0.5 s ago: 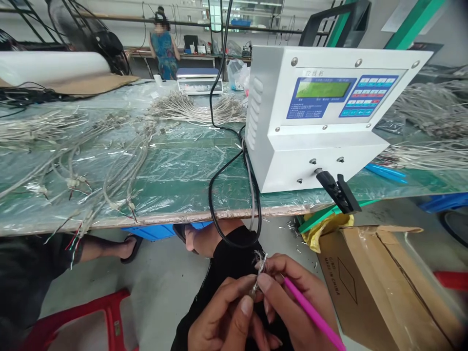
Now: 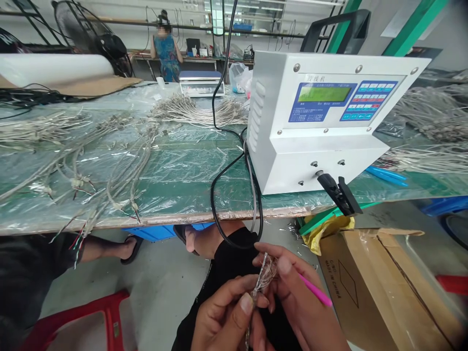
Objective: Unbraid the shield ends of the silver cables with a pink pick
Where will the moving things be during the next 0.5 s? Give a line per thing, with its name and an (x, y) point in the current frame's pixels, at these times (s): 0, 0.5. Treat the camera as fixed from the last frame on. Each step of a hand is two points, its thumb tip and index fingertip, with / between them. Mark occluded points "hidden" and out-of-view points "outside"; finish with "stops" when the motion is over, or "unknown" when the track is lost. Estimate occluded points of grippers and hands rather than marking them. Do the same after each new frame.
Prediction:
pink pick: (312, 288) (308, 301)
silver braided cable: (255, 294) (244, 295)
right hand: (279, 258)/(258, 247) (254, 273)/(253, 288)

